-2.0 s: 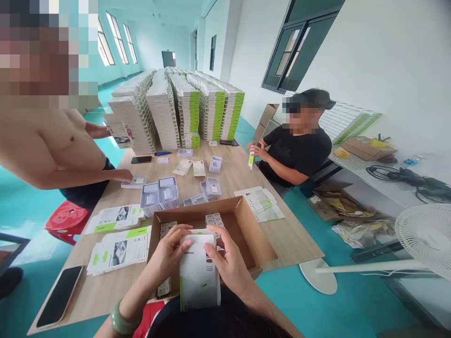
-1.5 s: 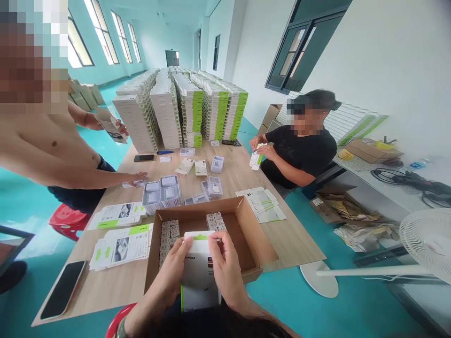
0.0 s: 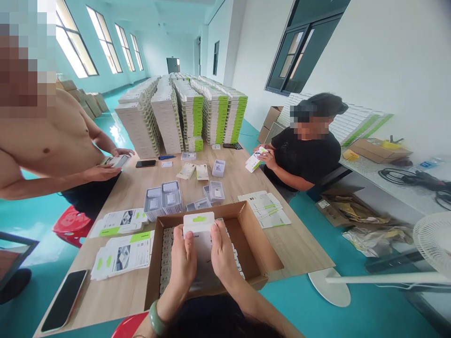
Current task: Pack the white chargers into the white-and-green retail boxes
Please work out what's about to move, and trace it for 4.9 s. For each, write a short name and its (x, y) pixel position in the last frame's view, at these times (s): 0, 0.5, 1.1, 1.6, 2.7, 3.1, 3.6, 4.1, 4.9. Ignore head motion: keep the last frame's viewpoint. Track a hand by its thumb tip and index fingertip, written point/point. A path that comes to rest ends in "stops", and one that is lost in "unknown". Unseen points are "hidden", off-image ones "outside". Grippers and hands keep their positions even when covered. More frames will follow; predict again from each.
white-and-green retail box: (202, 246) (199, 235) (197, 196) (190, 175) stops
white-and-green retail box: (125, 255) (125, 255) (125, 255) (125, 255) (165, 242) (178, 268) (192, 281) (191, 280) (200, 252)
left hand: (190, 229)/(191, 230) (202, 234)/(193, 236) (177, 218)/(183, 222) (139, 260)/(129, 273) (153, 252)/(155, 250) (176, 265)/(190, 242) unknown
right hand: (215, 222)/(206, 226) (208, 236)/(205, 234) (205, 194)/(201, 203) (198, 175)/(200, 177) (198, 240)/(193, 235) (185, 286)/(172, 280) (202, 251)/(207, 231) (198, 256)/(210, 249) (207, 227)/(200, 225)

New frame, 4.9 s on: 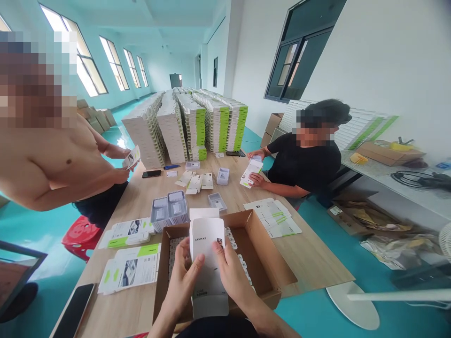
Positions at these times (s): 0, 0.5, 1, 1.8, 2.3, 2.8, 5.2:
white-and-green retail box: (209, 263) (209, 274) (215, 281) (217, 286) (221, 271) (219, 270) hidden
left hand: (200, 250)/(194, 239) (195, 246)/(194, 242) (201, 251)/(201, 251) (204, 263)/(207, 252) (231, 278)/(197, 236) (217, 263)/(202, 240) unknown
right hand: (214, 236)/(207, 235) (214, 247)/(217, 236) (232, 223)/(222, 223) (228, 246)/(209, 246) (234, 254)/(209, 233) (218, 257)/(223, 255) unknown

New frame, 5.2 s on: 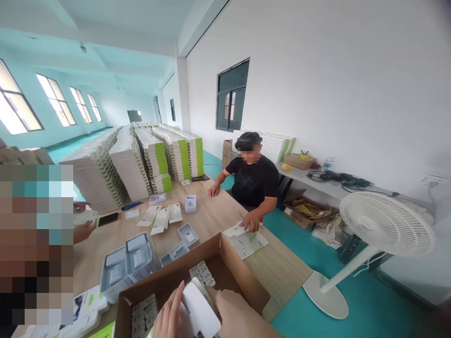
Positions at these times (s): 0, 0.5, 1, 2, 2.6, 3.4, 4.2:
white-and-green retail box: hidden (191, 293) (187, 306) (177, 334) outside (168, 333) (166, 324)

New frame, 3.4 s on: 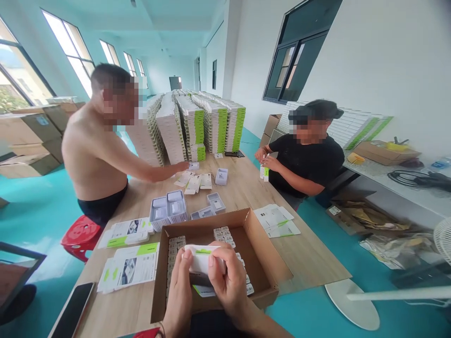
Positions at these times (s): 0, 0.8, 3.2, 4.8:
right hand: (213, 257)/(209, 257) (213, 252)/(211, 255) (218, 243)/(200, 242) (230, 233)/(209, 233)

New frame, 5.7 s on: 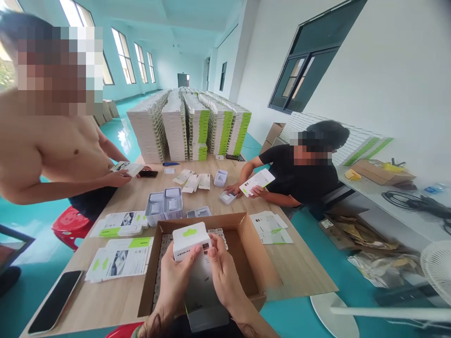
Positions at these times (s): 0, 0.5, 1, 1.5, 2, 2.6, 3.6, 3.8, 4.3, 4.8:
white-and-green retail box: (197, 268) (197, 255) (202, 184) (194, 184) stops
white-and-green retail box: (121, 259) (121, 259) (121, 259) (121, 259) (122, 262) (125, 242) (200, 266) (203, 267) stops
left hand: (197, 242)/(190, 238) (197, 244)/(196, 244) (151, 237)/(153, 241) (127, 272)/(123, 277) (123, 270)/(123, 272) (112, 251)/(113, 257) (183, 273)/(210, 258) unknown
right hand: (209, 244)/(200, 242) (208, 240)/(201, 243) (206, 192)/(205, 200) (199, 190)/(201, 190) (229, 236)/(227, 240) (205, 254)/(199, 259) (202, 252)/(214, 224) (208, 248)/(218, 234) (209, 247)/(220, 239) (216, 260)/(215, 248)

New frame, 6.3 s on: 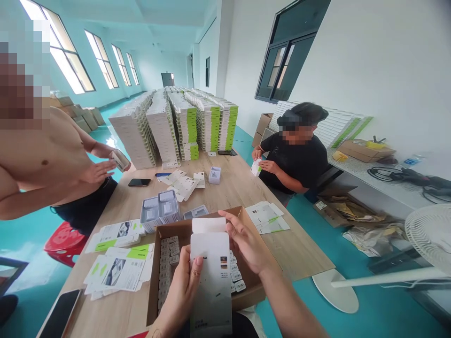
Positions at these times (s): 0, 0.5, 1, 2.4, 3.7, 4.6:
white-and-green retail box: (211, 279) (213, 286) (226, 290) (220, 302) (203, 267) (212, 282)
left hand: (200, 252)/(203, 251) (201, 269)/(203, 252) (208, 298)/(221, 278) (196, 332)/(212, 308) (208, 275)/(189, 240) (194, 234)/(200, 247)
right hand: (226, 222)/(217, 220) (226, 245)/(207, 240) (242, 268)/(222, 267) (232, 291)/(253, 285) (219, 270)/(209, 275) (216, 232)/(226, 254)

